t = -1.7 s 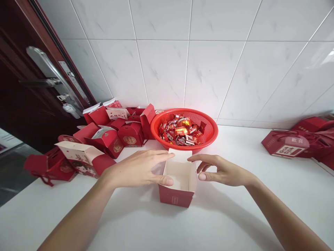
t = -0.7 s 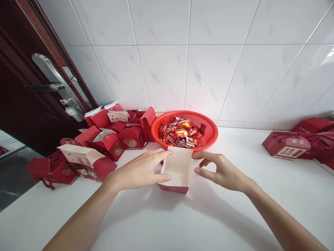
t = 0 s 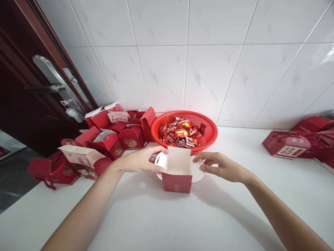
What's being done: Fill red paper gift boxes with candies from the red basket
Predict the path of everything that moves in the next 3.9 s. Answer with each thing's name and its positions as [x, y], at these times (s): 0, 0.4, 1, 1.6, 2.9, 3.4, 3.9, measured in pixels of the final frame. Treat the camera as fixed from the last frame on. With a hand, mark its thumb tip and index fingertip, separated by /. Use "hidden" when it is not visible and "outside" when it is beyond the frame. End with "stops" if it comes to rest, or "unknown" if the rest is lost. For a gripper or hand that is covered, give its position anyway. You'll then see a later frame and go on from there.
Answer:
left hand: [166, 173]/[168, 156] [161, 177]/[166, 158] [166, 150]/[168, 150] [182, 139]/[182, 133] [187, 125]/[185, 127] [184, 124]/[189, 124] [189, 129]/[191, 129]
right hand: [199, 166]/[193, 165] [199, 169]/[192, 163] [204, 157]/[198, 159] [196, 181]/[198, 182] [195, 173]/[196, 175] stops

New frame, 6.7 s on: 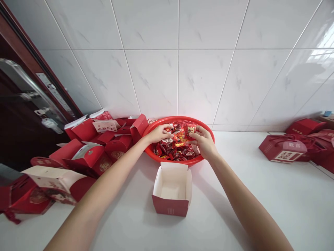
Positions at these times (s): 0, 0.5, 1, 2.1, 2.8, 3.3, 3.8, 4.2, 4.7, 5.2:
left hand: [176, 136]/[174, 129] [177, 129]/[178, 128] [182, 128]/[182, 125] [180, 133]/[178, 132] [172, 136]/[176, 137] [169, 134]/[175, 132] [164, 130]/[169, 128] [168, 145]/[172, 147] [173, 152]/[175, 149] [176, 152]/[177, 153]

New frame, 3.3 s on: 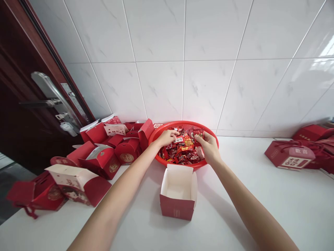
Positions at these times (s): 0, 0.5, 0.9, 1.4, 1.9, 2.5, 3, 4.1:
left hand: [175, 138]/[180, 137] [169, 134]/[174, 132] [173, 149]/[177, 151] [178, 156]/[180, 153] [181, 156]/[182, 157] [182, 152]/[185, 155] [185, 150]/[183, 153] [190, 138]/[183, 133]

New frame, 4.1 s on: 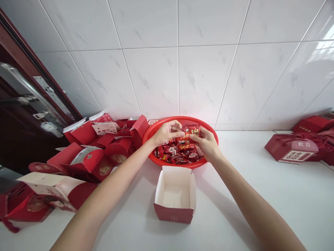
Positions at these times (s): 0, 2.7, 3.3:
handful of red wrapped candies: [192, 132] [199, 129] [199, 128]
left hand: [187, 135]/[179, 130] [167, 138]/[164, 155] [187, 121]/[185, 121]
right hand: [188, 133]/[189, 131] [194, 129]/[198, 127] [194, 128]/[197, 125]

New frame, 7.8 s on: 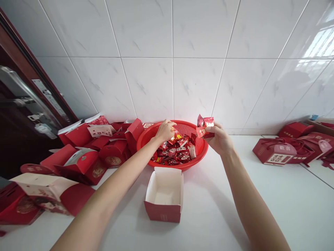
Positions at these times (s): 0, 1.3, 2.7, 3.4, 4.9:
handful of red wrapped candies: [205, 127] [211, 124] [211, 121] [184, 134] [188, 137]
left hand: [172, 132]/[177, 127] [180, 147]/[180, 143] [186, 135]/[185, 130] [174, 142]/[172, 132] [163, 139]/[164, 140]
right hand: [205, 129]/[208, 129] [212, 126]/[215, 126] [209, 123]/[210, 121] [182, 136]/[183, 131] [185, 140]/[184, 131]

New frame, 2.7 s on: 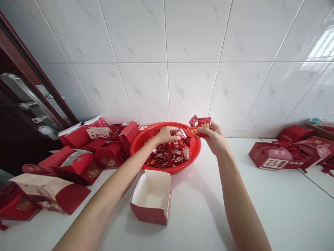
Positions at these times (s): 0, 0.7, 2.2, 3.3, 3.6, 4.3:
red paper gift box with white interior: [152, 198] [152, 198] [152, 198] [151, 220] stops
handful of red wrapped candies: [199, 126] [173, 139] [175, 142] [148, 195] [148, 205] [154, 209]
left hand: [180, 138]/[180, 133] [163, 146]/[163, 136] [149, 144]/[153, 145] [132, 241]/[147, 198] [134, 246]/[148, 186] [136, 248]/[154, 190]
right hand: [197, 128]/[199, 126] [171, 141]/[173, 135] [171, 145]/[171, 136] [151, 197]/[140, 193] [152, 206]/[144, 210] [163, 212]/[155, 206]

